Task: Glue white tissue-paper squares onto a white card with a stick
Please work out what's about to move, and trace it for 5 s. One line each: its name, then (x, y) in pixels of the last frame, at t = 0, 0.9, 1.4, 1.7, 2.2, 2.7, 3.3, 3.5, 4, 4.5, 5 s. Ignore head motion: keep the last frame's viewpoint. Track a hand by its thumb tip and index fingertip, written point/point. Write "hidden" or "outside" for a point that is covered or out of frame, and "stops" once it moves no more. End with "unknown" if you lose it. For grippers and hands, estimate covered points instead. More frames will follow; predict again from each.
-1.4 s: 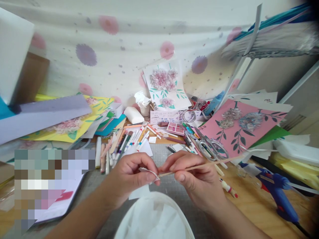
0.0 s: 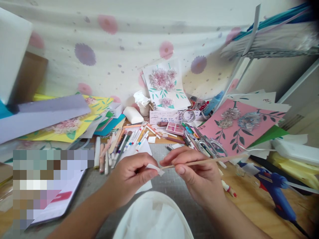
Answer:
thin wooden stick: (203, 161) (200, 166) (199, 166) (199, 165) (199, 166) (199, 167) (201, 169) (203, 167) (203, 183) (205, 159) (209, 149)
white tissue-paper square: (156, 170) (157, 175) (157, 175) (157, 175) (157, 176) (157, 176) (155, 174) (156, 170) (154, 168) (155, 165) (153, 170)
white tissue-paper square: hidden hidden hidden hidden hidden hidden hidden hidden hidden (161, 161) (169, 159)
left hand: (158, 170)/(156, 178) (161, 174)/(157, 182) (160, 176)/(156, 184) (160, 175)/(157, 183) (160, 177)/(155, 185) (161, 177)/(153, 185) (159, 175)/(153, 184) (156, 170)/(151, 163) (158, 172)/(151, 178) (151, 165)/(152, 175) (148, 168)/(146, 180)
right hand: (176, 168)/(175, 166) (172, 174)/(170, 170) (171, 174)/(170, 171) (172, 173)/(171, 170) (171, 175)/(170, 172) (170, 175)/(169, 172) (166, 175)/(163, 176) (167, 171)/(163, 171) (163, 176)/(157, 177) (173, 159)/(171, 160) (184, 151)/(185, 150)

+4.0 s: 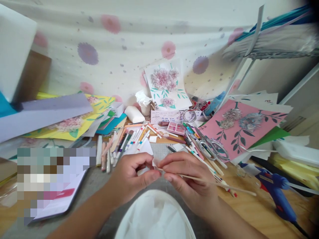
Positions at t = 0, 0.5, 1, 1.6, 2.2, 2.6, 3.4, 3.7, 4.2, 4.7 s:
thin wooden stick: (205, 181) (208, 159) (211, 148) (205, 145) (195, 206) (205, 201) (200, 163) (200, 162) (201, 162) (201, 166)
white tissue-paper square: (157, 167) (157, 164) (155, 168) (157, 213) hidden hidden hidden hidden hidden hidden
white tissue-paper square: hidden (164, 160) (171, 158) (170, 162) hidden hidden hidden hidden hidden hidden
white tissue-paper square: hidden hidden hidden hidden (148, 164) (153, 165) (159, 174) (159, 175) (159, 176) (158, 171)
left hand: (160, 170)/(153, 177) (153, 164)/(153, 173) (151, 167)/(148, 178) (152, 235)/(151, 223) (144, 169)/(150, 160) (157, 167)/(156, 166) (161, 175)/(155, 172) (161, 175)/(155, 174) (162, 176)/(156, 173) (161, 173)/(156, 170)
right hand: (166, 174)/(160, 175) (175, 158)/(173, 158) (186, 150)/(187, 150) (186, 147)/(188, 149) outside/(172, 237) outside (172, 171)/(168, 171) (174, 170)/(171, 169) (173, 171)/(167, 170) (170, 172)/(165, 173)

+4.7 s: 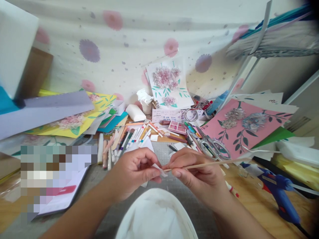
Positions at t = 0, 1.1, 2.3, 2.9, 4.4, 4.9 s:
thin wooden stick: (204, 165) (203, 161) (204, 166) (204, 164) (199, 190) (205, 168)
white tissue-paper square: (159, 170) (158, 166) (158, 165) (157, 167) (156, 159) (160, 163)
white tissue-paper square: hidden hidden hidden hidden (174, 193) (176, 199)
left hand: (162, 171)/(158, 168) (159, 168)/(154, 175) (158, 165)/(155, 173) (158, 166)/(155, 172) (152, 160)/(147, 165) (159, 164)/(153, 172)
right hand: (172, 171)/(167, 172) (177, 165)/(174, 163) (170, 167)/(166, 167) (170, 166)/(165, 167) (202, 196)/(200, 199) (179, 189)/(176, 187)

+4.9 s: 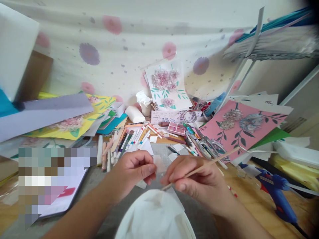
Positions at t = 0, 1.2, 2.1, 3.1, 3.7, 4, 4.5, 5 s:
thin wooden stick: (201, 169) (210, 144) (196, 159) (205, 169) (203, 170) (206, 166) (205, 172) (205, 168)
white tissue-paper square: (159, 164) (158, 170) (155, 161) (159, 170) (159, 171) (159, 170) stops
left hand: (158, 165)/(152, 173) (154, 173)/(148, 179) (153, 164)/(149, 172) (158, 168)/(159, 178) (157, 166)/(157, 180) (158, 167)/(158, 180) (159, 169)/(155, 176) (158, 170)/(156, 174)
right hand: (176, 190)/(173, 187) (184, 146)/(182, 148) (176, 178)/(175, 181) (170, 171)/(168, 169) (170, 173)/(167, 171) (172, 171)/(167, 170) (169, 174)/(166, 172) (171, 169)/(166, 169)

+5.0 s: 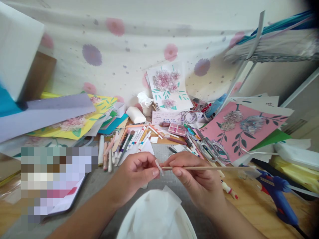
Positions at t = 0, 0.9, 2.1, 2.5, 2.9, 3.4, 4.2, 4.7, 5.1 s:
thin wooden stick: (206, 168) (205, 173) (212, 151) (220, 147) (199, 195) (197, 173) (195, 149) (190, 154) (189, 162)
white tissue-paper square: (159, 168) (157, 166) (157, 168) (151, 179) hidden hidden hidden hidden hidden
white tissue-paper square: hidden hidden (168, 158) (175, 169) (172, 202) hidden hidden hidden hidden
white tissue-paper square: hidden hidden hidden hidden hidden (143, 178) (148, 167) (151, 166) (148, 169)
left hand: (160, 170)/(158, 174) (159, 168)/(154, 174) (152, 174)/(150, 176) (146, 186)/(144, 190) outside (142, 161)/(143, 166) (147, 163)/(144, 168) (154, 166)/(154, 161) (153, 167)/(151, 174)
right hand: (173, 169)/(168, 169) (171, 174)/(167, 172) (185, 151)/(181, 151) (199, 155)/(196, 156) (194, 212)/(194, 215) (160, 209)/(175, 219) (184, 160)/(177, 158) (171, 160)/(170, 158) (169, 172)/(172, 165)

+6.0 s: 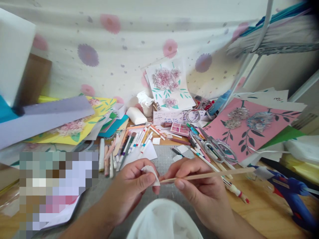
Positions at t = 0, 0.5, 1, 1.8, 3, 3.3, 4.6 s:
thin wooden stick: (206, 175) (207, 177) (206, 177) (207, 177) (209, 174) (206, 176) (204, 160)
left hand: (158, 173)/(155, 182) (159, 174)/(156, 181) (157, 172)/(155, 179) (158, 174)/(155, 179) (147, 166)/(146, 170) (155, 179)/(156, 182) (152, 171)/(148, 176)
right hand: (175, 183)/(179, 182) (174, 183)/(177, 182) (174, 183)/(176, 184) (174, 183)/(176, 183) (174, 177)/(175, 181) (171, 180)/(173, 183) (177, 166)/(178, 168)

